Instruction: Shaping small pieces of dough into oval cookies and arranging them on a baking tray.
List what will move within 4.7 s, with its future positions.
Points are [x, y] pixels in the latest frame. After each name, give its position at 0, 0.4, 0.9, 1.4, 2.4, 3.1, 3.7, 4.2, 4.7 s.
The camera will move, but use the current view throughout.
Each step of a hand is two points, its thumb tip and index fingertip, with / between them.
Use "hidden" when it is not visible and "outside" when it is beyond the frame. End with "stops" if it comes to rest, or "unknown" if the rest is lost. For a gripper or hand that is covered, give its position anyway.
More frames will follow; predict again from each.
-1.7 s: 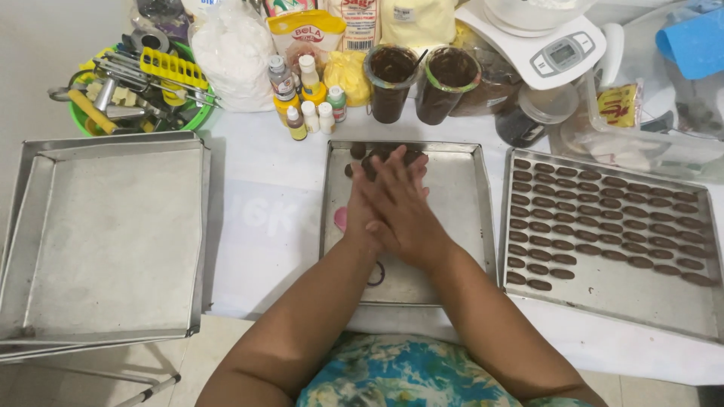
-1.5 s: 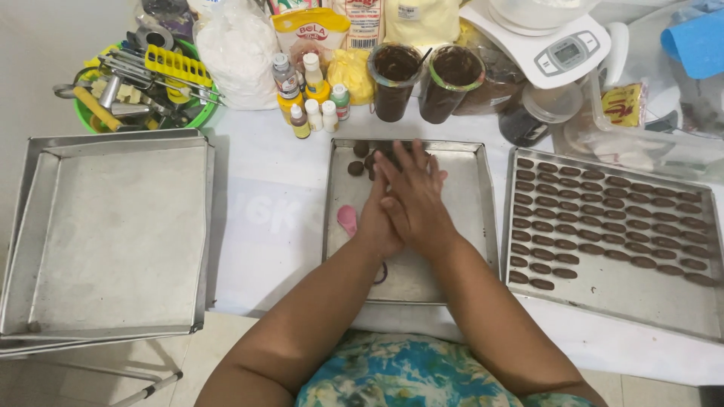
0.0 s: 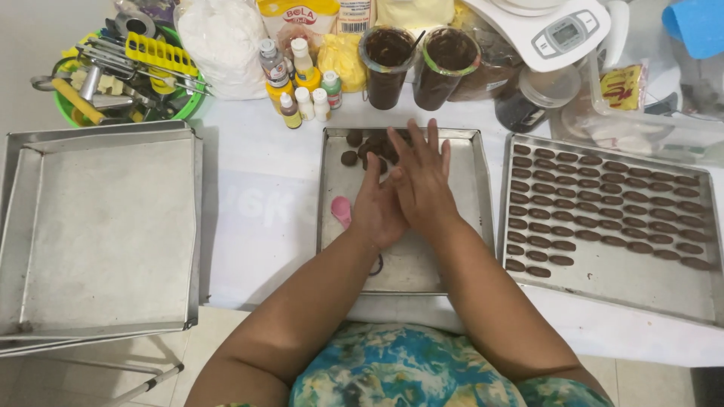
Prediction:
brown cookie dough piece: hidden hidden [384, 196] [374, 193] [614, 257] [561, 272] [569, 275] stops
left hand: [367, 145]/[422, 143] [365, 149]/[421, 144] [342, 150]/[393, 130] [331, 151]/[381, 130] [342, 147]/[386, 134] [345, 145]/[387, 134] [332, 154]/[340, 133] [311, 134]/[317, 111] [337, 120]/[346, 101]
right hand: [388, 177]/[383, 135] [392, 167]/[390, 131] [391, 173]/[385, 150] [375, 202]/[370, 180] [606, 268]/[614, 251] [566, 284]/[561, 273] [523, 182]/[518, 171] [380, 172]/[382, 161] [387, 167]/[389, 151]

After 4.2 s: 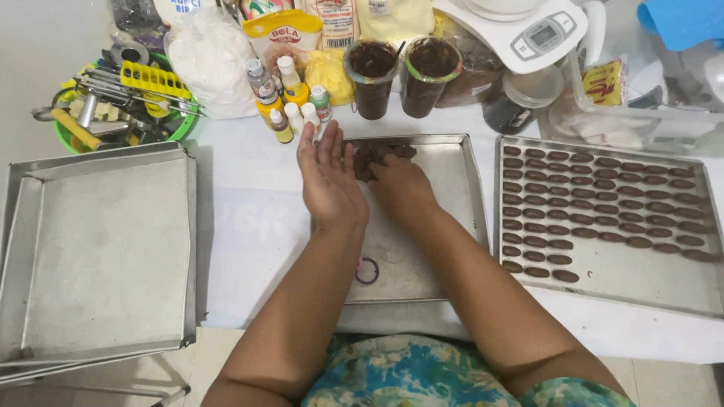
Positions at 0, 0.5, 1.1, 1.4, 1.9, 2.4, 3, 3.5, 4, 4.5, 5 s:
brown cookie dough piece: hidden [377, 166] [384, 182] hidden hidden hidden hidden hidden hidden hidden hidden
left hand: [301, 147]/[307, 124] [327, 132]/[336, 114] [348, 132]/[390, 115] [386, 140]/[432, 134] [374, 138]/[427, 127] [358, 134]/[411, 121] [356, 147]/[402, 129] [374, 143]/[421, 132] [377, 145]/[416, 129] [383, 147]/[426, 140] [363, 146]/[408, 129]
right hand: [374, 180]/[376, 169] [379, 175]/[381, 159] [393, 161]/[382, 135] [362, 197]/[348, 147] [366, 190]/[362, 138] [381, 176]/[382, 124] [360, 204]/[348, 148] [365, 203]/[350, 148] [371, 192]/[360, 137] [378, 184]/[372, 129] [389, 173]/[405, 119]

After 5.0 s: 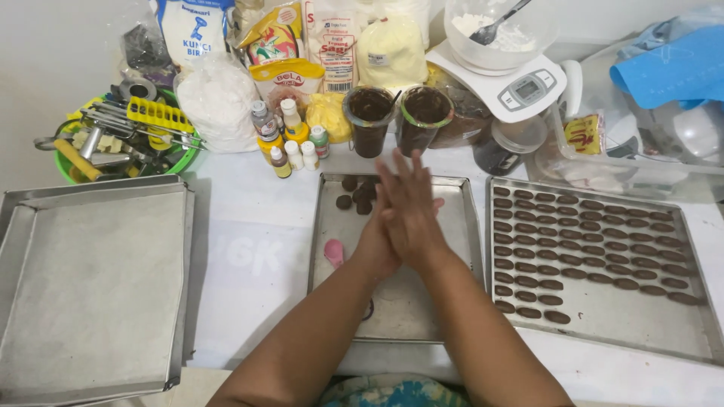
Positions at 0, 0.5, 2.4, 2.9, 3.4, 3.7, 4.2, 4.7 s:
brown cookie dough piece: hidden hidden hidden hidden hidden [378, 228] [380, 235] [584, 270]
left hand: [357, 185]/[400, 170] [374, 173]/[413, 161] [359, 178]/[413, 171] [359, 173]/[412, 171] [355, 174]/[408, 167] [334, 182]/[387, 160] [332, 179]/[378, 162] [340, 178]/[380, 163]
right hand: [382, 213]/[398, 162] [384, 208]/[387, 160] [390, 191]/[394, 152] [387, 198]/[389, 158] [385, 203]/[376, 164] [407, 192]/[401, 165] [381, 240]/[376, 220] [573, 281]/[575, 259]

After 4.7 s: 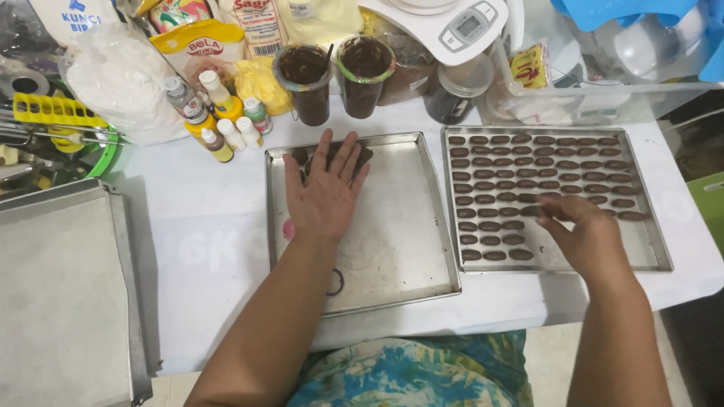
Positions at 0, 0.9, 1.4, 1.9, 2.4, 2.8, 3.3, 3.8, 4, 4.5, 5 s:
brown cookie dough piece: [545, 209] [540, 221] [537, 227] stops
left hand: [287, 154]/[330, 130] [271, 159]/[301, 133] [250, 172]/[252, 146] [249, 170]/[249, 146] [256, 165]/[259, 143] [286, 150]/[325, 128] [305, 146]/[356, 127] [285, 156]/[327, 123] [311, 154]/[346, 127] [332, 154]/[372, 141] [321, 151]/[366, 139]
right hand: [537, 221]/[537, 199] [536, 206]/[534, 194] [355, 155]/[345, 143] [331, 176]/[323, 169] [341, 183]/[336, 181] [322, 187]/[319, 182] [327, 183]/[320, 139] [312, 206]/[300, 153] [307, 226]/[286, 172] [324, 200]/[307, 148] [327, 187]/[318, 135]

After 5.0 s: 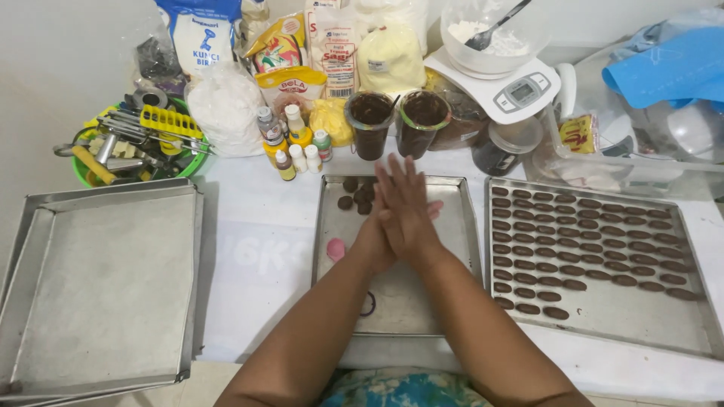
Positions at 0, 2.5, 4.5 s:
left hand: [374, 183]/[415, 178] [382, 224]/[408, 195] [364, 179]/[412, 175]
right hand: [376, 214]/[375, 169] [355, 240]/[345, 190] [387, 195]/[390, 160]

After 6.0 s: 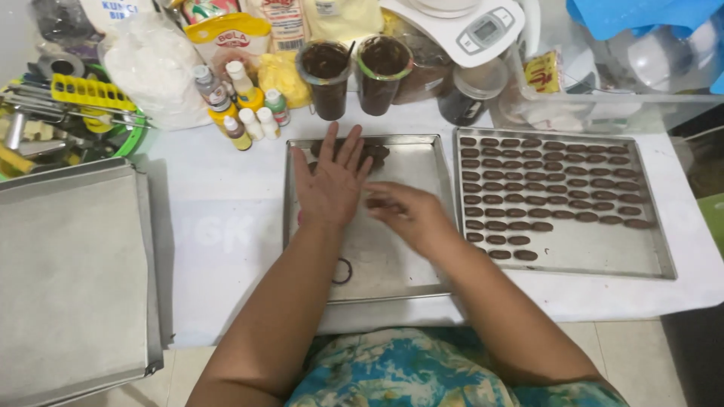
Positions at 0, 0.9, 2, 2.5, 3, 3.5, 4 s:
brown cookie dough piece: [374, 203] [543, 243] stops
brown cookie dough piece: [310, 168] [310, 168] [310, 168] [318, 166] [354, 145] [356, 154] [360, 157]
left hand: [291, 146]/[334, 123] [290, 144]/[331, 123] [289, 127]/[294, 108] [320, 169]/[319, 161] [347, 139]/[354, 128] [344, 141]/[357, 139] [354, 147]/[358, 144]
right hand: [373, 210]/[367, 187] [547, 251]/[544, 238] [375, 150]/[372, 130] [376, 154]/[368, 137] [350, 166]/[357, 127] [352, 165]/[356, 140] [358, 161]/[359, 145]

